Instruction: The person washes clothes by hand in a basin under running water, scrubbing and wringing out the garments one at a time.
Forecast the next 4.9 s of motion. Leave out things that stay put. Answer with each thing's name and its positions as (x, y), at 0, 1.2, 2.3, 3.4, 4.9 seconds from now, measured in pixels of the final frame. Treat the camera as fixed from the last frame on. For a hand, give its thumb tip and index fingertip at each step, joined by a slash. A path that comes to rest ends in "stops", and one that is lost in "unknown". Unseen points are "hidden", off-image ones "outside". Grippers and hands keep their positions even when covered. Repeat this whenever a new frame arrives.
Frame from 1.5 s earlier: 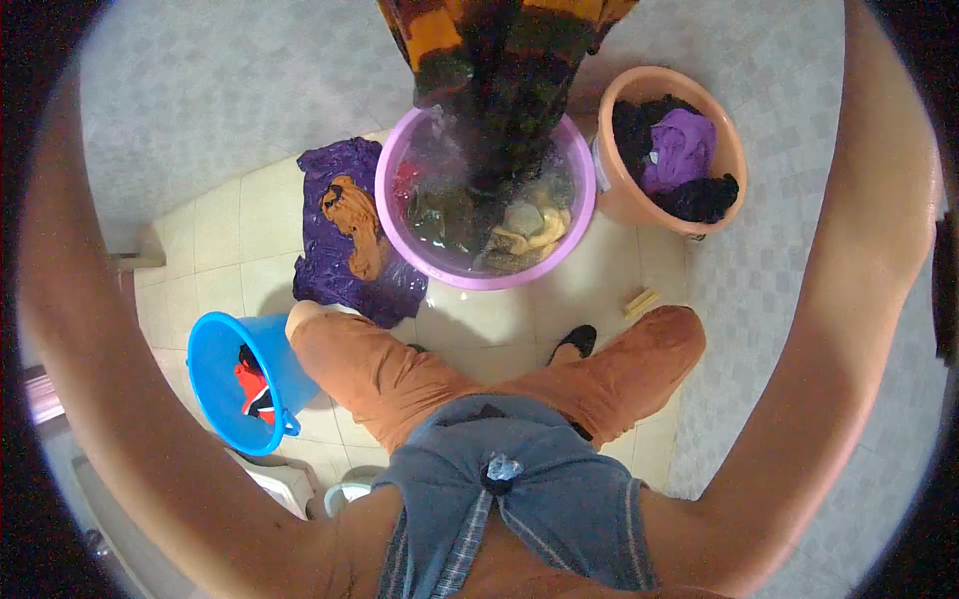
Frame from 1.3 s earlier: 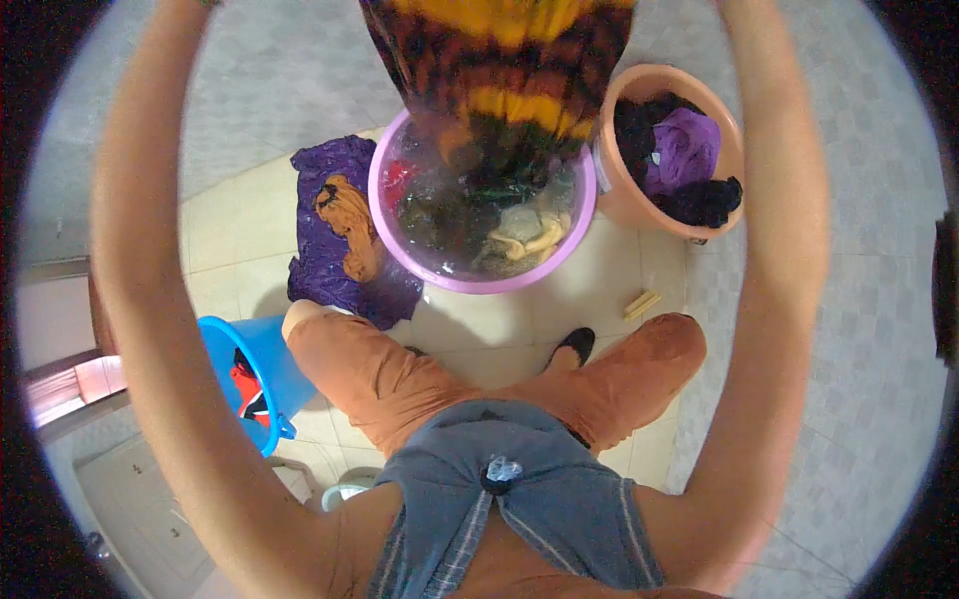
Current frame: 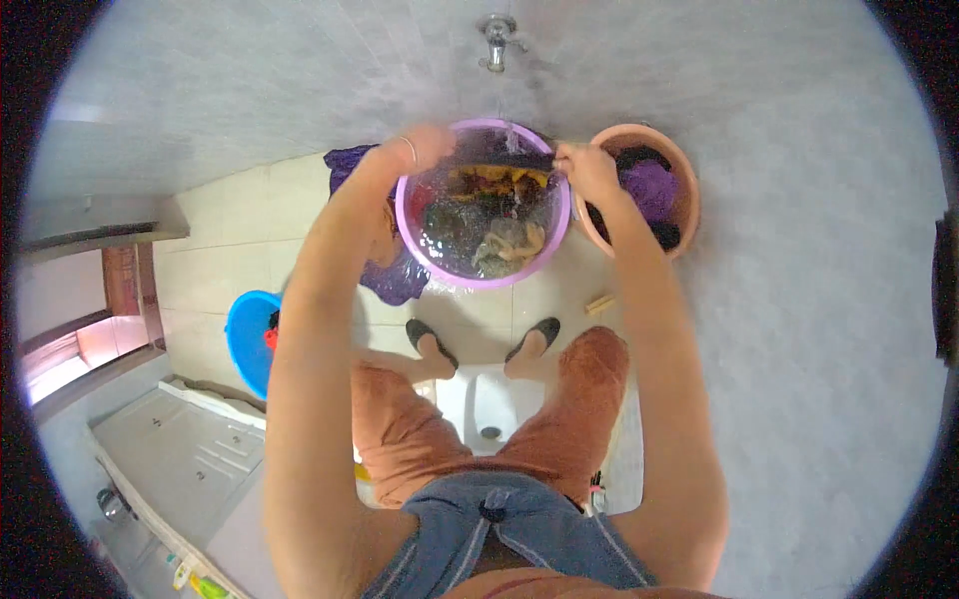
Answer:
yellow, brown and green striped garment: (499, 177) outside (505, 168) (499, 158) (513, 128)

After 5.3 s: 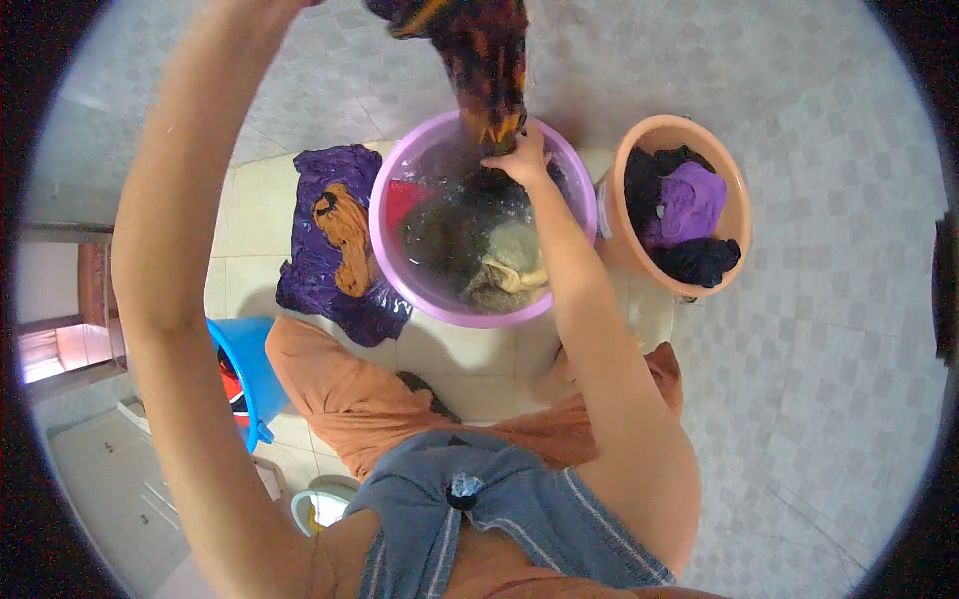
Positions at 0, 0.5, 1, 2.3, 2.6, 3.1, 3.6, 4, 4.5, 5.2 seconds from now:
yellow, brown and green striped garment: (487, 75) (485, 65) (514, 71) (543, 122) (530, 164) (505, 139) (377, 17) hidden hidden hidden
left hand: outside outside outside (478, 89)/(516, 74) (460, 162)/(490, 106) (579, 216)/(528, 199) (325, 160)/(236, 193) (76, 143)/(159, 28) unknown
right hand: (480, 162)/(515, 126) (494, 171)/(520, 103) (591, 88)/(591, 84) (593, 143)/(540, 161) (570, 138)/(491, 144) (464, 157)/(463, 177) outside unknown

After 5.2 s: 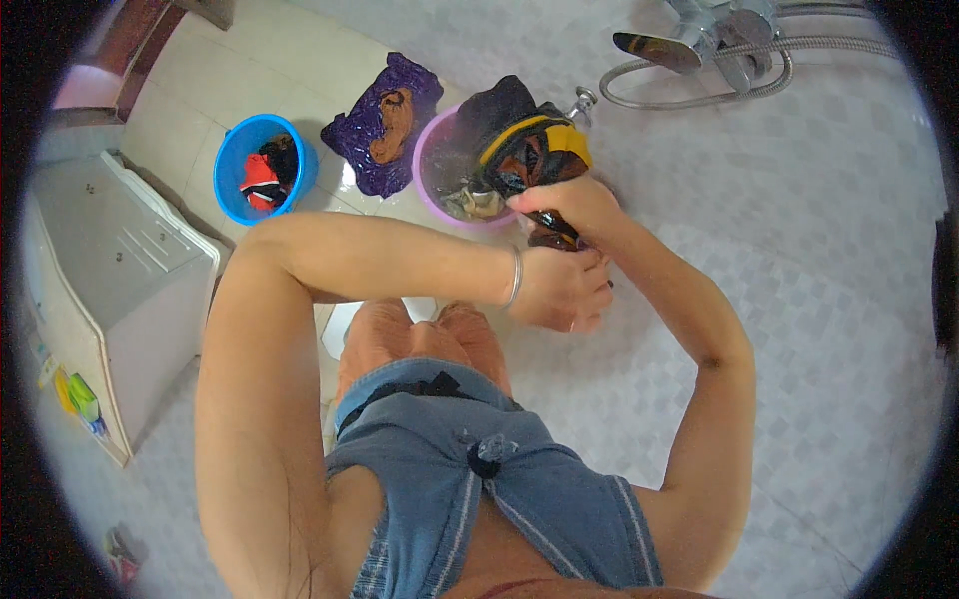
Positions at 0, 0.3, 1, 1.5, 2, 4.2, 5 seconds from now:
yellow, brown and green striped garment: (533, 157) (517, 153) (559, 176) (516, 191) (523, 202) (504, 244) (529, 253)
left hand: (575, 313)/(578, 303) (557, 294)/(559, 283) (473, 110)/(506, 107) (517, 142)/(549, 166) (541, 148)/(584, 163) (506, 187)/(554, 198) (585, 195)/(579, 173)
right hand: (516, 197)/(520, 188) (502, 206)/(509, 186) (549, 143)/(530, 148) (547, 158)/(543, 152) (644, 177)/(618, 155) (609, 162)/(549, 110) (536, 142)/(543, 132)

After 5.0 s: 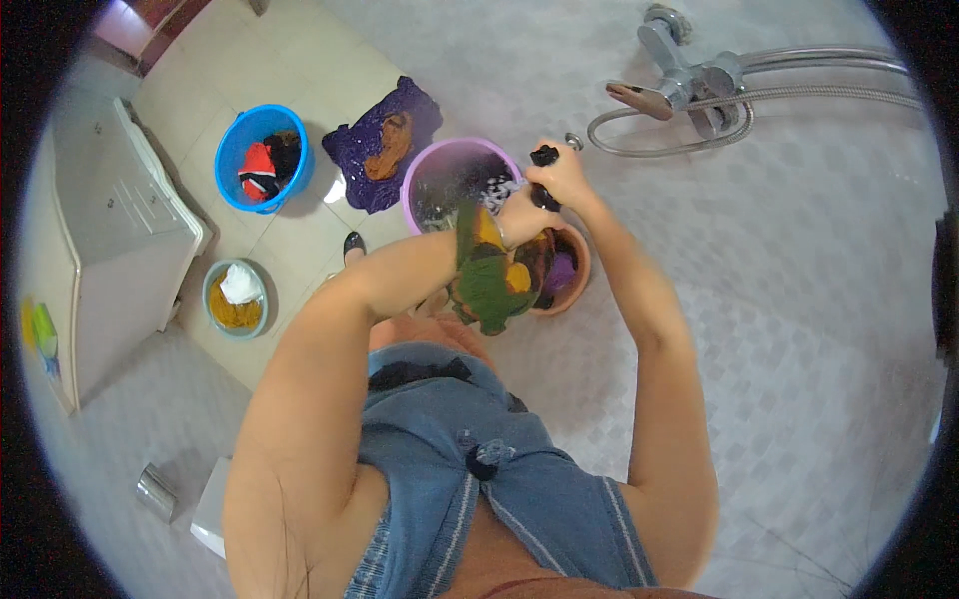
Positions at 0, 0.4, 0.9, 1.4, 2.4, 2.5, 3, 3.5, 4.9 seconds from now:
yellow, brown and green striped garment: (505, 270) (522, 252) (505, 244) (477, 271) (533, 281) (535, 277) (523, 194) (478, 168) (263, 155)
left hand: (563, 221)/(560, 203) (572, 204)/(566, 188) (602, 192)/(637, 215) (599, 226)/(620, 248) (569, 231)/(557, 216) (561, 226)/(543, 210) (483, 140)/(473, 148) (371, 146)/(353, 97) (303, 274)/(302, 267)
right hand: (526, 170)/(533, 163) (524, 150)/(550, 141) (648, 192)/(615, 110) (658, 200)/(639, 193) (520, 183)/(529, 180) (518, 179)/(530, 175) (521, 221)/(535, 169) (453, 180)/(428, 132) (425, 324)/(431, 320)

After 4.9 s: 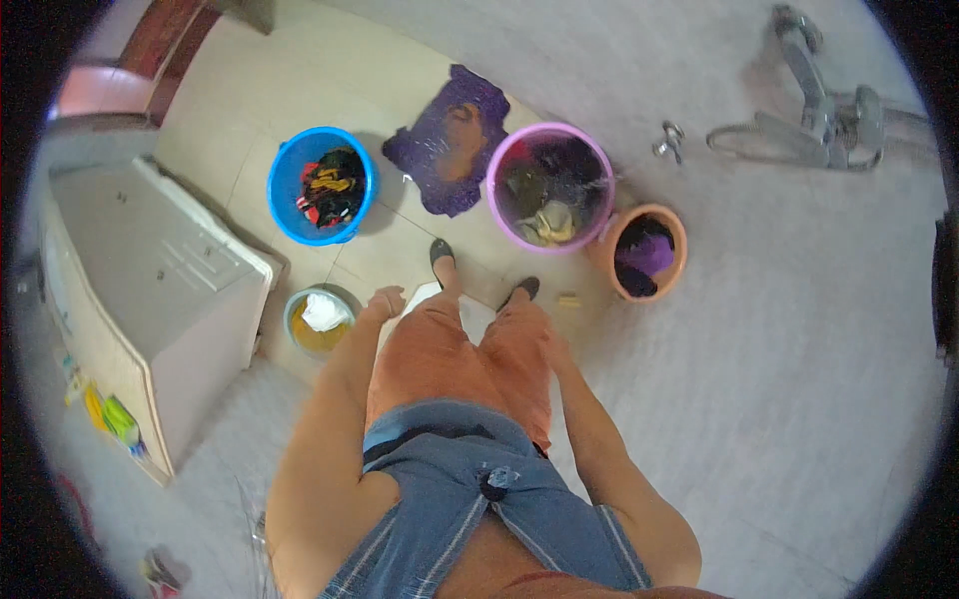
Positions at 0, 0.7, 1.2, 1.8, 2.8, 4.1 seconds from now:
left hand: (404, 300)/(400, 289) (502, 337)/(503, 325) (508, 363)/(506, 349) (484, 438)/(498, 436) (413, 422)/(419, 418) (539, 198)/(542, 190)
right hand: (539, 337)/(543, 331) (531, 346)/(534, 331) (548, 372)/(545, 365) (567, 461)/(563, 458) (499, 415)/(489, 413) (546, 174)/(556, 162)

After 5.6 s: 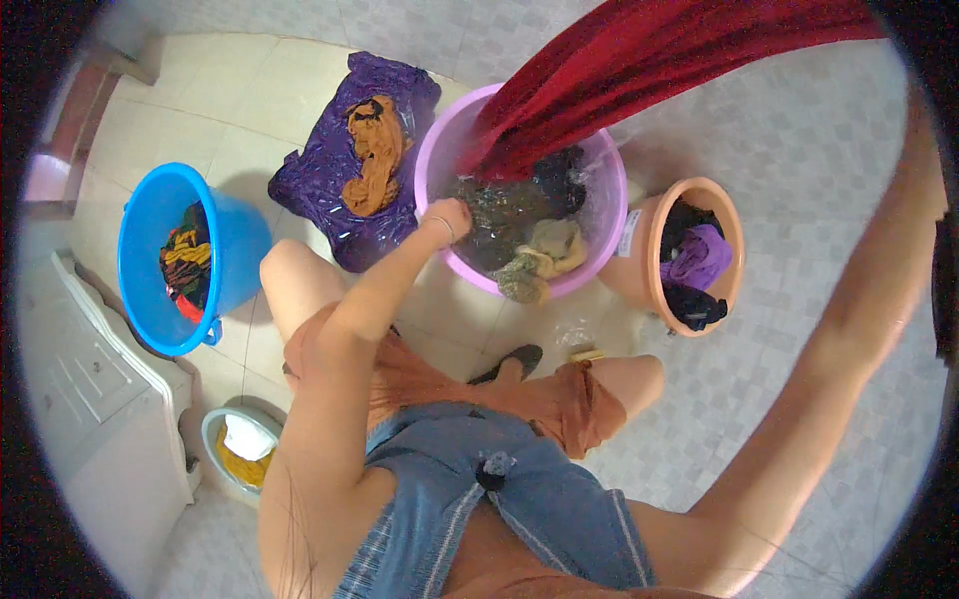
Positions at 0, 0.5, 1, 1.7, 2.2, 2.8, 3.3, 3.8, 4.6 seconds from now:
dark red garment: hidden (539, 151) (517, 181) (522, 224) (681, 181) (678, 172) (524, 156) (467, 155) (495, 172)
left hand: (464, 221)/(463, 222) (487, 206)/(495, 173) (490, 162)/(482, 155) (456, 153)/(451, 154) (512, 28)/(521, 30) outside (480, 116)/(523, 134) (493, 160)/(515, 152) (571, 228)/(562, 199)

